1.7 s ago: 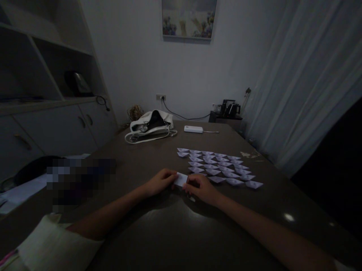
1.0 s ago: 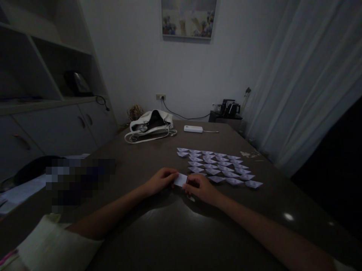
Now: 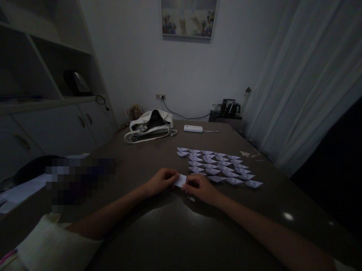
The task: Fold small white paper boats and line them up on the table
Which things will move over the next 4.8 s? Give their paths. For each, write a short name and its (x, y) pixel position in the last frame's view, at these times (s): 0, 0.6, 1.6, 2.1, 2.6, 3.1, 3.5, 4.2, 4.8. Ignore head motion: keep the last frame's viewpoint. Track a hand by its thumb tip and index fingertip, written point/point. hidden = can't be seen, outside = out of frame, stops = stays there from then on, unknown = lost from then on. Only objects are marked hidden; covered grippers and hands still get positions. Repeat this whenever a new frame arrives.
left hand: (181, 176)/(178, 184) (182, 177)/(177, 184) (182, 179)/(178, 184) (183, 180)/(177, 184) (183, 181)/(180, 183) (183, 181)/(178, 184) (184, 182)/(181, 185) (183, 183)/(180, 184) (184, 182)/(185, 184)

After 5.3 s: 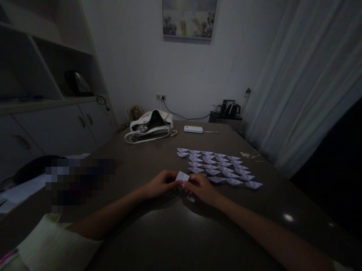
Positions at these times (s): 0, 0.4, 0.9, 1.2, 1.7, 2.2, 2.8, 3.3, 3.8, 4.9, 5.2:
left hand: (184, 183)/(185, 186) (184, 183)/(184, 186) (183, 185)/(183, 188) (183, 184)/(181, 188) (183, 183)/(179, 186) (183, 182)/(179, 189) (184, 180)/(180, 189) (183, 180)/(178, 187) (183, 177)/(177, 184) (181, 181)/(176, 189) (180, 182)/(177, 190)
right hand: (182, 183)/(184, 189) (184, 183)/(186, 189) (183, 186)/(185, 191) (184, 186)/(185, 191) (183, 181)/(185, 193) (182, 183)/(187, 198) (182, 183)/(187, 198) (181, 185)/(186, 199) (183, 179)/(186, 191) stops

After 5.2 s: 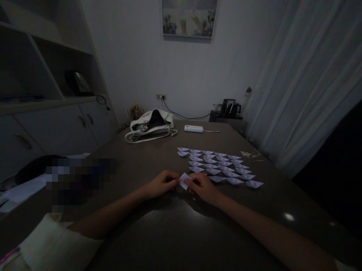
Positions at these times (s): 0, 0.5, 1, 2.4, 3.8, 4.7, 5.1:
small folded white paper: (184, 181) (184, 183) (184, 184) (183, 186) (181, 182) (182, 174) (178, 170)
left hand: (181, 181)/(177, 190) (182, 181)/(176, 191) (183, 182)/(178, 192) (183, 181)/(180, 191) (182, 174)/(178, 181) (181, 170)/(178, 174) (177, 170)/(176, 171)
right hand: (184, 179)/(187, 190) (183, 181)/(187, 191) (183, 182)/(185, 193) (182, 184)/(184, 193) (184, 181)/(189, 191) (185, 172)/(186, 175) (179, 169)/(178, 167)

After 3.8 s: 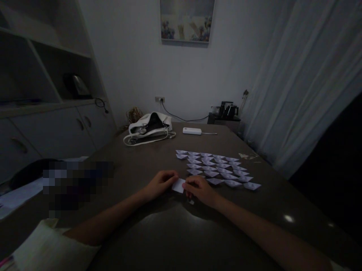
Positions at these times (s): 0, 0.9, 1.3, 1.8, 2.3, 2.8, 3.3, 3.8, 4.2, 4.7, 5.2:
small folded white paper: (179, 185) (180, 177) (176, 173) (179, 178) (175, 182) (175, 179) (174, 177) (174, 177) (178, 173) (178, 175) (179, 170)
left hand: (180, 177)/(176, 184) (179, 173)/(176, 177) (175, 173)/(174, 174) (177, 177)/(178, 178) (178, 175)/(176, 175) (177, 172)/(173, 175) (176, 170)/(173, 174) (175, 169)/(173, 176) (178, 172)/(174, 181) (177, 171)/(175, 182) (175, 169)/(173, 178)
right hand: (182, 184)/(187, 194) (183, 175)/(184, 178) (177, 172)/(176, 170) (179, 172)/(178, 173) (175, 178)/(175, 171) (172, 179)/(173, 181) (171, 179)/(174, 191) (172, 180)/(175, 191) (179, 171)/(176, 185) (182, 169)/(176, 185) (177, 174)/(176, 186)

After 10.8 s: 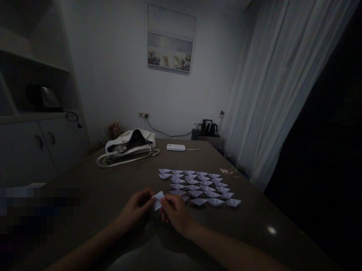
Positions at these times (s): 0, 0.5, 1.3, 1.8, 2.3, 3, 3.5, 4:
small folded white paper: (159, 200) (160, 200) (159, 201) (159, 201) (156, 212) (155, 207) stops
right hand: (159, 197)/(160, 211) (159, 199)/(160, 211) (158, 199)/(158, 214) (158, 199)/(158, 214) (157, 202)/(159, 216) (156, 204)/(159, 215) stops

